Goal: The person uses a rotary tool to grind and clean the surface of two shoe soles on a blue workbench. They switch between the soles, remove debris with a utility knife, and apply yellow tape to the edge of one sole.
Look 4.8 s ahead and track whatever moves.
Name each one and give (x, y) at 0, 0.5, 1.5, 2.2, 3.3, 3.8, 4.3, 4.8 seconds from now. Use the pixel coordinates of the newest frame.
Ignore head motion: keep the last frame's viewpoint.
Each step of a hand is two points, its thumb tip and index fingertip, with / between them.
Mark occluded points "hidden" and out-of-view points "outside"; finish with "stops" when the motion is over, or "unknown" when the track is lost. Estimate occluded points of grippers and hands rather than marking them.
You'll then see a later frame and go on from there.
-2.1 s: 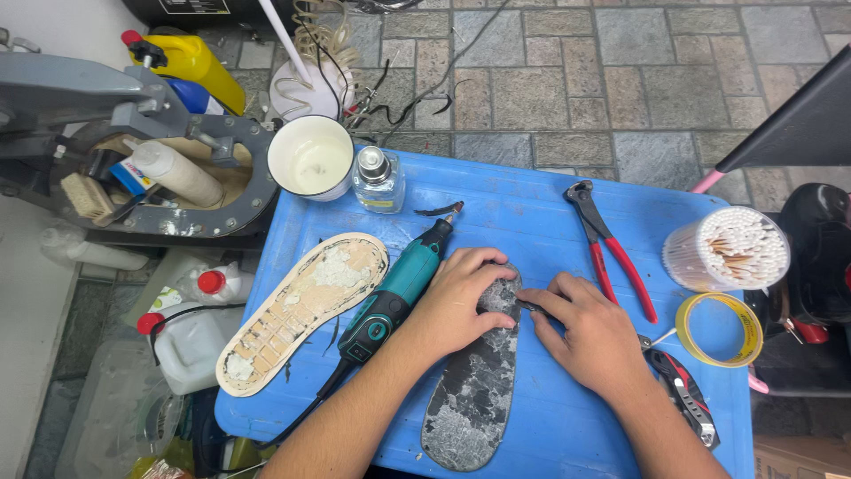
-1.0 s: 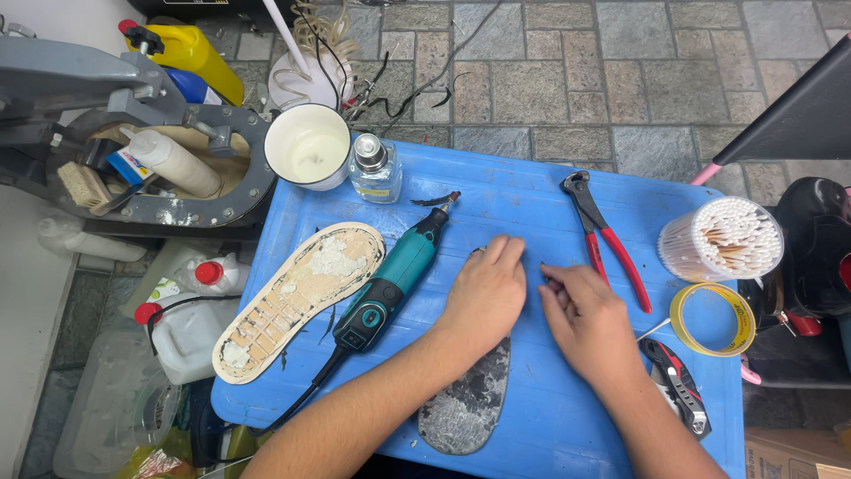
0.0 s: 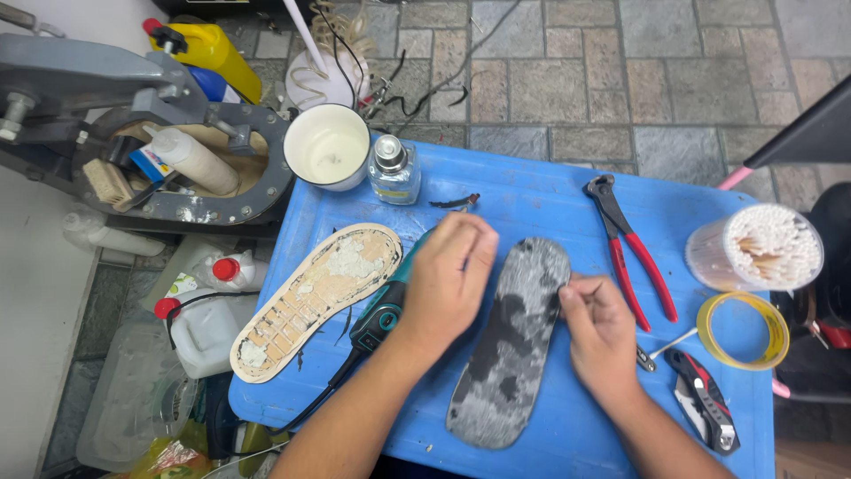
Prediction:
dark gray worn shoe sole: (511, 342) (528, 287) (526, 279) (465, 279) (443, 274) (447, 276) stops
teal and black rotary tool: (406, 283) (411, 277) (646, 290) (603, 326) (567, 359) (559, 366) (562, 367) (566, 365)
left hand: (492, 241)/(487, 236) (441, 281)/(407, 252) (589, 380)/(581, 317) (459, 290)/(497, 255) (463, 285)/(488, 243) stops
right hand: (565, 294)/(565, 293) (564, 226)/(575, 211) (690, 273)/(650, 229) (592, 300)/(581, 258) (550, 333)/(529, 298) (544, 343)/(518, 304) (550, 339)/(520, 306) (553, 338)/(525, 304)

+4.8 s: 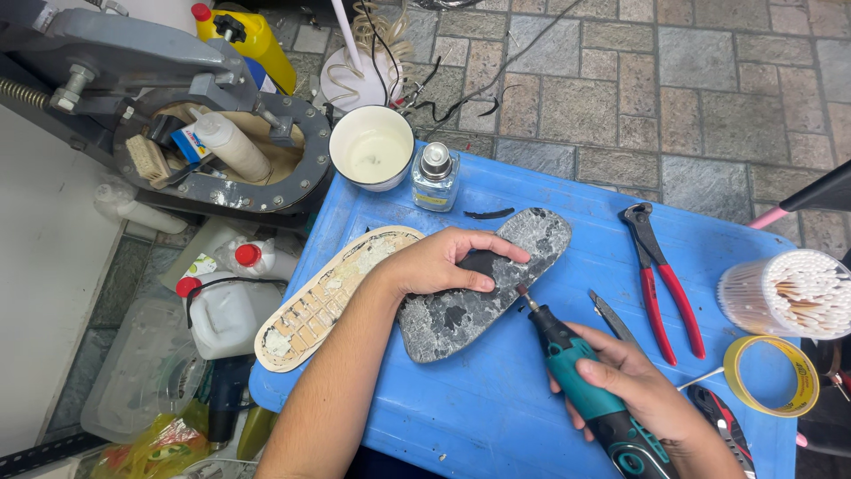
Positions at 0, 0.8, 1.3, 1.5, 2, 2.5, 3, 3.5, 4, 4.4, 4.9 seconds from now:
teal and black rotary tool: (590, 391) (585, 394) (608, 370) (638, 348) (603, 380) (588, 391) (586, 391) (585, 392) (584, 393) (569, 391) (577, 389)
left hand: (493, 297)/(527, 259) (495, 290)/(533, 261) (551, 327)/(516, 318) (605, 444)/(582, 370) (555, 281)/(569, 282) (538, 263)/(568, 272) (543, 273)/(560, 272) (544, 277)/(564, 271) (544, 275)/(566, 271) (543, 287)/(539, 281) (536, 266)/(560, 272)
right hand: (580, 362)/(550, 325) (573, 365)/(542, 329) (630, 336)/(596, 286) (683, 319)/(652, 274) (625, 352)/(587, 298) (607, 361)/(559, 316) (603, 360)/(555, 315) (604, 361)/(550, 315) (605, 363)/(546, 317) (583, 365)/(538, 319) (595, 359)/(537, 318)

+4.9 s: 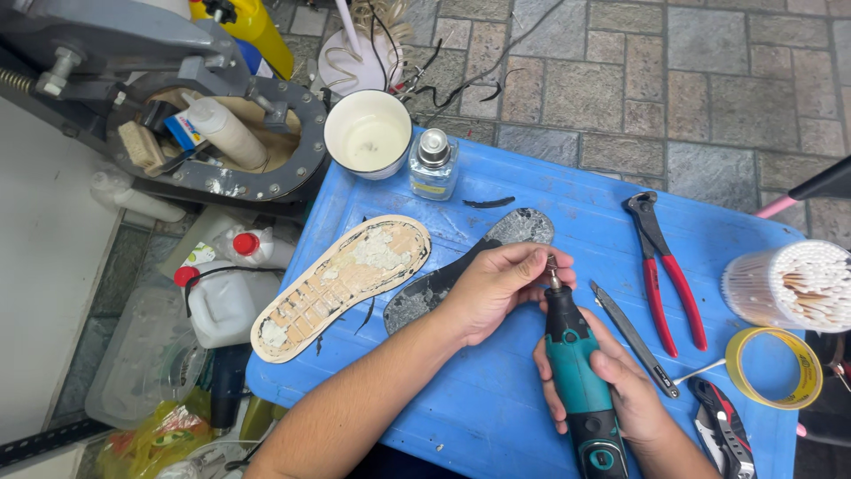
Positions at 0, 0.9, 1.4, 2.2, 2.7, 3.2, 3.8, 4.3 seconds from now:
teal and black rotary tool: (580, 381) (581, 379) (584, 381) (565, 356) (533, 374) (513, 363) (508, 371) (445, 332)
left hand: (540, 255)/(565, 261) (545, 258)/(560, 258) (555, 274)/(568, 280) (596, 384)/(598, 333) (526, 424)/(551, 333) (547, 400)/(518, 335) (563, 362)/(543, 357) (495, 336)/(478, 313)
right hand: (600, 351)/(540, 308) (600, 346)/(548, 301) (603, 348)/(548, 301) (672, 312)/(641, 291) (638, 320)/(634, 322) (616, 316)/(597, 306) (635, 315)/(619, 290) (655, 285)/(679, 281)

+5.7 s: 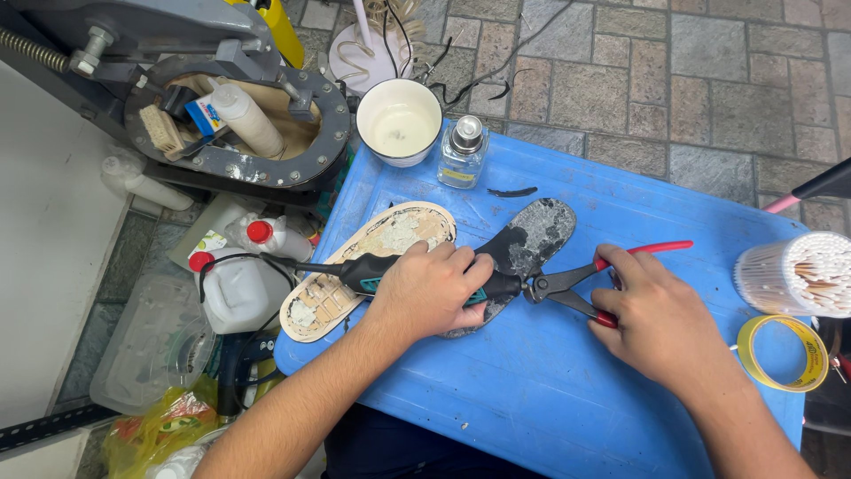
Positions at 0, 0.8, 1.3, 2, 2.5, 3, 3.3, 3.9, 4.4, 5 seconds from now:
teal and black rotary tool: (433, 279) (433, 284) (432, 289) (434, 293) (432, 301) (429, 297) (434, 298) (455, 312) stops
red-handled end-cutting pliers: (602, 282) (610, 264) (596, 279) (591, 283) (589, 282) (603, 273) (646, 237) (646, 255) stops
left hand: (481, 308)/(479, 263) (484, 312)/(478, 268) (483, 296)/(476, 289) (481, 310)/(476, 286) (486, 323)/(475, 289) (482, 317)/(468, 283) (479, 326)/(479, 277) (491, 352)/(496, 301) (490, 357)/(499, 307) (495, 351)/(496, 307)
right hand: (591, 326)/(599, 303) (608, 305)/(562, 239) (581, 309)/(550, 258) (580, 310)/(543, 262) (590, 311)/(545, 267) (588, 306)/(557, 252) (622, 242)/(641, 203) (542, 307)/(539, 289) (543, 321)/(540, 311) (547, 312)/(543, 310)

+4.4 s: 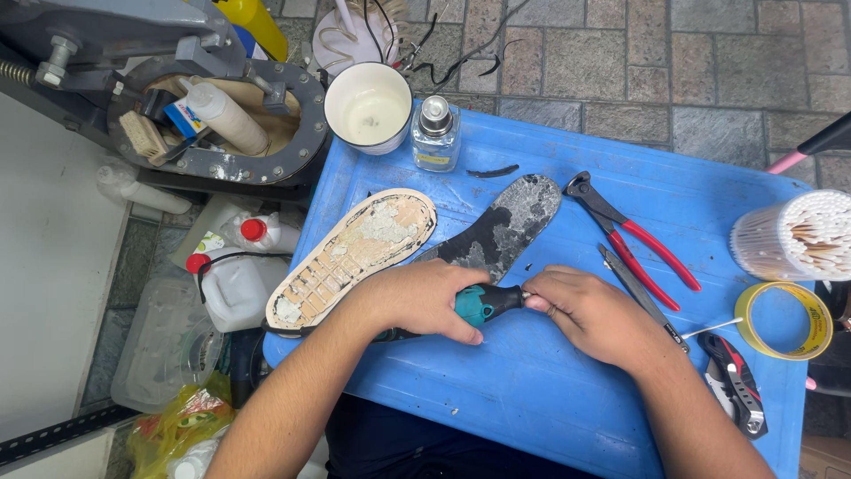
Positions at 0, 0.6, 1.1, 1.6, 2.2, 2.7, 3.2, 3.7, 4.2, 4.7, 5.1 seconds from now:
dark gray worn shoe sole: (483, 245) (483, 245) (483, 245) (483, 245) (483, 245) (483, 245) (483, 245) (472, 257) (401, 312) (382, 306) (377, 267)
beige shoe sole: (350, 259) (350, 259) (350, 259) (350, 259) (350, 259) (350, 259) (350, 259) (350, 259) (350, 259) (386, 280) (426, 294)
teal and black rotary tool: (440, 309) (445, 305) (445, 303) (444, 302) (521, 302) (564, 292) (565, 295) (595, 286) (617, 296) (607, 291) (608, 294)
red-handled end-cutting pliers: (624, 234) (624, 234) (624, 234) (624, 234) (624, 234) (653, 228) (644, 219) stops
left hand: (476, 347)/(486, 296) (481, 341)/(482, 296) (483, 339)/(483, 288) (483, 339)/(489, 277) (554, 288)/(528, 234) (599, 278)/(567, 232) (560, 257)/(543, 239) (515, 283)/(478, 224) (429, 270)/(411, 248) (386, 268)/(352, 278) (389, 235)/(371, 222)
right hand: (528, 307)/(526, 297) (532, 297)/(529, 296) (539, 293)/(538, 276) (541, 292)/(543, 276) (550, 312)/(533, 263) (631, 243)/(648, 219) (562, 301)/(577, 255) (597, 281)/(588, 255) (619, 287)/(615, 253) (619, 289)/(598, 246) (623, 290)/(604, 249)

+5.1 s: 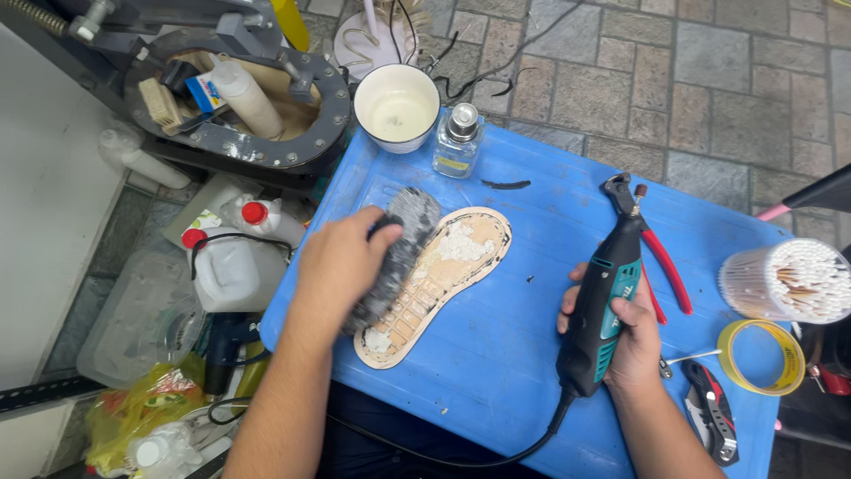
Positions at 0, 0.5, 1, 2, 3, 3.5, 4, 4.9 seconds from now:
dark gray worn shoe sole: (383, 261) (349, 255) stops
beige shoe sole: (431, 283) (431, 283) (431, 283) (441, 297) (441, 305) stops
teal and black rotary tool: (604, 303) (605, 297) (608, 303) (641, 329) (597, 339) (595, 330) stops
left hand: (398, 231)/(381, 218) (575, 381)/(557, 312) (580, 369)/(591, 324) (494, 278)/(483, 211) (524, 233)/(519, 232) (529, 231)/(509, 232) (531, 225)/(514, 226) (532, 223)/(509, 226)
right hand: (619, 300)/(602, 261) (665, 269)/(607, 237) (661, 283)/(602, 246) (636, 304)/(619, 255) (550, 351)/(551, 277) (555, 340)/(553, 266) (550, 337)/(552, 266) (550, 342)/(550, 274)

